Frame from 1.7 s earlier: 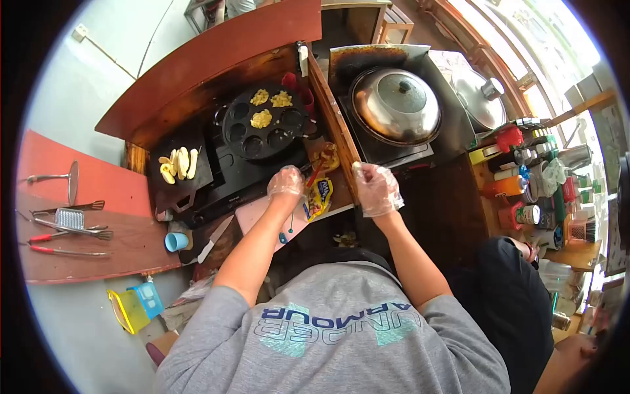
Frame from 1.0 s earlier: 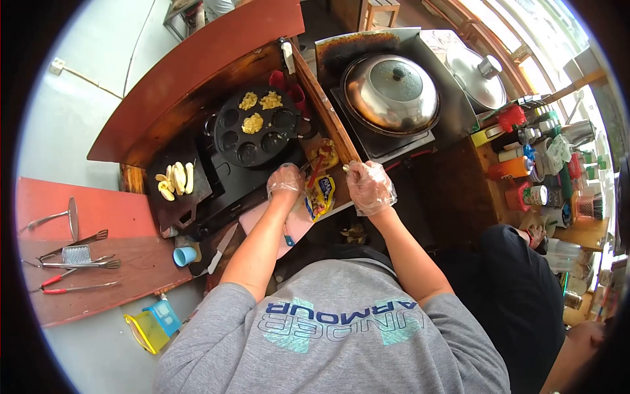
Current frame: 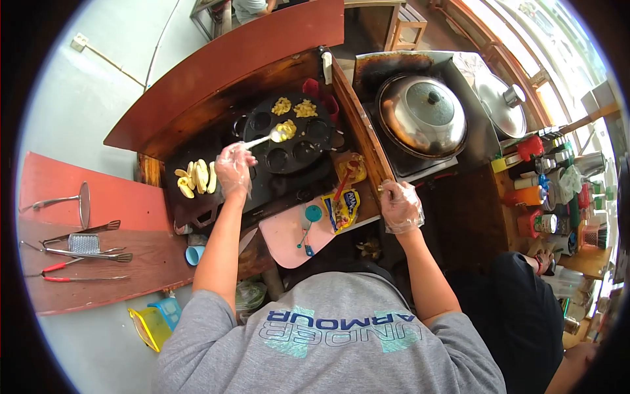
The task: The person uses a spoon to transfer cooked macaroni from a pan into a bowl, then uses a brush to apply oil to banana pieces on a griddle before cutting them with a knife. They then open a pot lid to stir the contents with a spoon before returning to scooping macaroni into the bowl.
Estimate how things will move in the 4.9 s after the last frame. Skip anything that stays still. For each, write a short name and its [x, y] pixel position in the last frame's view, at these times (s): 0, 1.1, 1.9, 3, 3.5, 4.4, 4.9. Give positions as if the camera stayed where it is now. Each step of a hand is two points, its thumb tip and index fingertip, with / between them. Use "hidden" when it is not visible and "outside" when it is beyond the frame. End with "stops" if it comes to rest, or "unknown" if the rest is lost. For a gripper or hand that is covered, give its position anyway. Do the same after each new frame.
metal spoon: [264, 139] [262, 113] [259, 121] [263, 125] [264, 127] [263, 134] [246, 144]
left hand: [241, 147]/[243, 145] [249, 114]/[249, 114] [245, 133]/[247, 126] [249, 129]/[251, 129] [253, 125]/[251, 126] [246, 152]/[247, 144] [226, 160]/[230, 160]

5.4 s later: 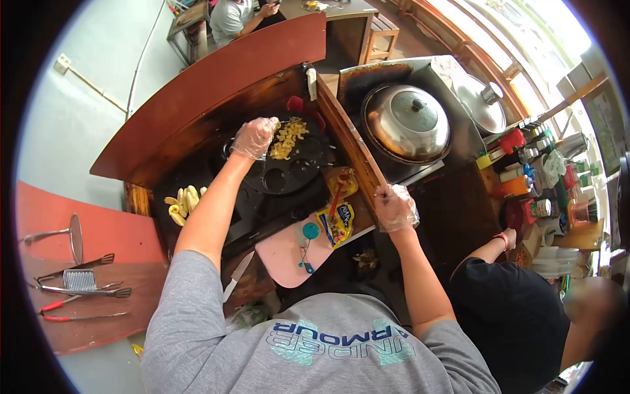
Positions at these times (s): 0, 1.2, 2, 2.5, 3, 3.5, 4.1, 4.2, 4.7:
metal spoon: hidden [264, 121] [256, 130] [218, 180] [261, 231] hidden hidden hidden hidden
left hand: [270, 125]/[270, 126] [250, 123]/[253, 123] [239, 144]/[241, 142] [207, 202]/[212, 202] [243, 249]/[248, 251] [330, 194]/[328, 204] [228, 275]/[224, 280] [223, 271]/[220, 276] [170, 283]/[162, 278]
right hand: [379, 196]/[381, 192] [380, 196]/[381, 192] [336, 162]/[336, 173] [339, 153]/[339, 162] [333, 172]/[333, 188] [369, 226]/[366, 232] [359, 208]/[357, 202] [357, 208]/[355, 204] [360, 206]/[360, 202]

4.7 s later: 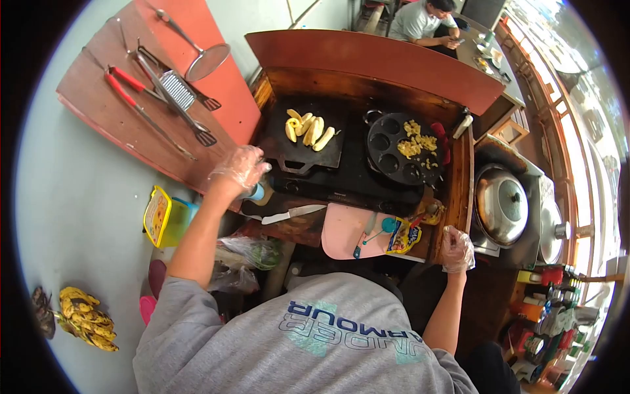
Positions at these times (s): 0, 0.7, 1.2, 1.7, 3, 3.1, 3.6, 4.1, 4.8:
red silicone spatula brush: [418, 218] [418, 218] hidden hidden [426, 218] [423, 217] [295, 132] [309, 129] [300, 142]
left hand: [266, 166]/[259, 158] [417, 224]/[415, 219] [428, 215]/[427, 213] [424, 217]/[420, 215] [428, 229]/[426, 231] [419, 229]/[418, 234] [285, 143]/[289, 139] [294, 133]/[298, 130] [288, 149]/[293, 143]
right hand: [447, 232]/[449, 230] [454, 233]/[456, 232] [459, 234]/[460, 233] [460, 236]/[462, 236] [456, 238]/[458, 237] [455, 237]/[457, 237] [454, 235]/[455, 235] [455, 233]/[456, 235] [512, 196]/[523, 195]

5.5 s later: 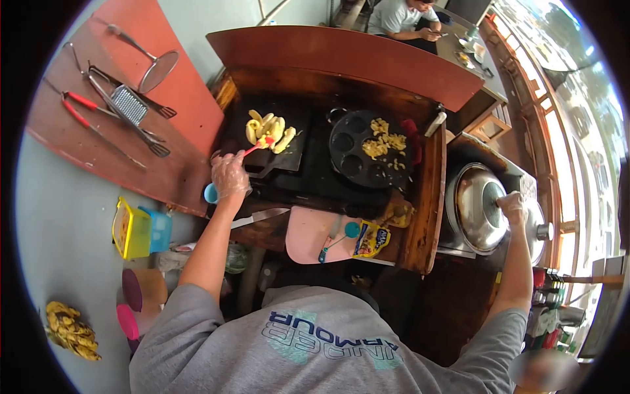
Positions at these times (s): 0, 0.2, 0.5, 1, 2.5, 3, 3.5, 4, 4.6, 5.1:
red silicone spatula brush: [255, 148] [269, 146] [254, 147] [223, 149] [230, 151] [254, 119] [252, 103] [243, 115] [251, 138] [238, 138]
peeled banana piece: hidden hidden hidden hidden [249, 134] [246, 131] [243, 128] [240, 125] [237, 126] [247, 133]
curved peeled banana slice: hidden hidden hidden [267, 124] [267, 124] [264, 118] [260, 111] stops
left hand: [238, 163]/[242, 152] [251, 159]/[255, 149] [240, 162]/[243, 153] [212, 164]/[215, 155] [217, 161]/[221, 154] [242, 135]/[243, 131] [241, 119]/[241, 117] [232, 130]/[234, 127] [234, 156]/[240, 149] [226, 146]/[228, 144]
right hand: [500, 199]/[505, 201] [492, 198]/[503, 196] [492, 200]/[499, 197] [491, 204]/[497, 205] [438, 220]/[441, 228] [437, 221]/[440, 226] [438, 213]/[441, 220] stops

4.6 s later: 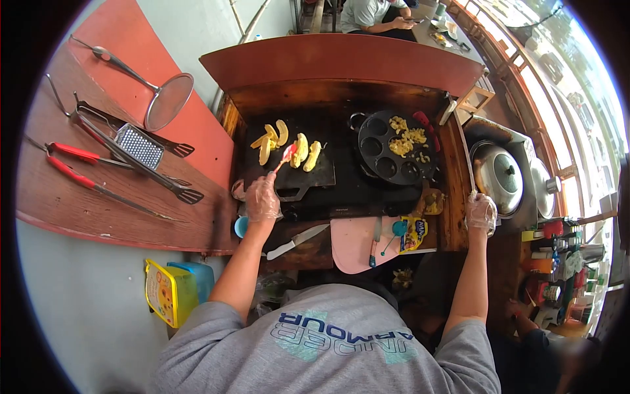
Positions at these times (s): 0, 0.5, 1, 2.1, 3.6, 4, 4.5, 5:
red silicone spatula brush: [282, 161] [265, 163] [257, 158] [283, 157] [244, 144] [273, 154] [272, 150] [289, 148]
peeled banana piece: [264, 151] [275, 156] [276, 157] [280, 155] [278, 156] [281, 161] [278, 156] [280, 154]
left hand: [268, 184]/[273, 175] [254, 175]/[255, 171] [246, 170]/[247, 165] [266, 166]/[270, 160] [235, 154]/[236, 150] [260, 159]/[262, 158] [255, 160]/[259, 156] [266, 160]/[269, 155]

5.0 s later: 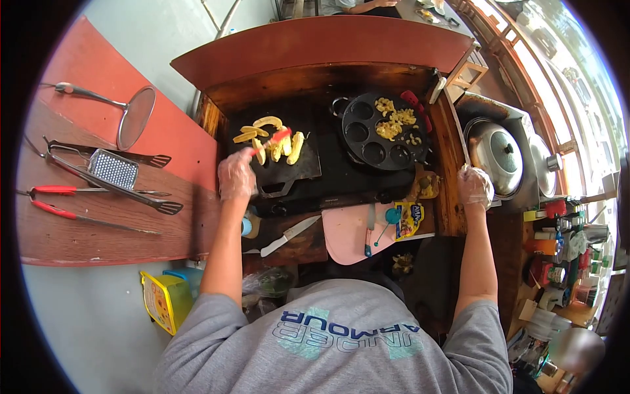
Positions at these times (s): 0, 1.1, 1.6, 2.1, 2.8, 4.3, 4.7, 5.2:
red silicone spatula brush: [268, 144] [257, 156] [250, 152] [252, 153] [258, 153] [267, 143] [274, 148] [282, 147]
left hand: [245, 159]/[248, 153] [244, 166]/[245, 163] [243, 163]/[243, 164] [248, 165]/[247, 166] [254, 166]/[254, 170] [259, 164]/[260, 157] [271, 170]/[270, 162] [274, 170]/[273, 161]

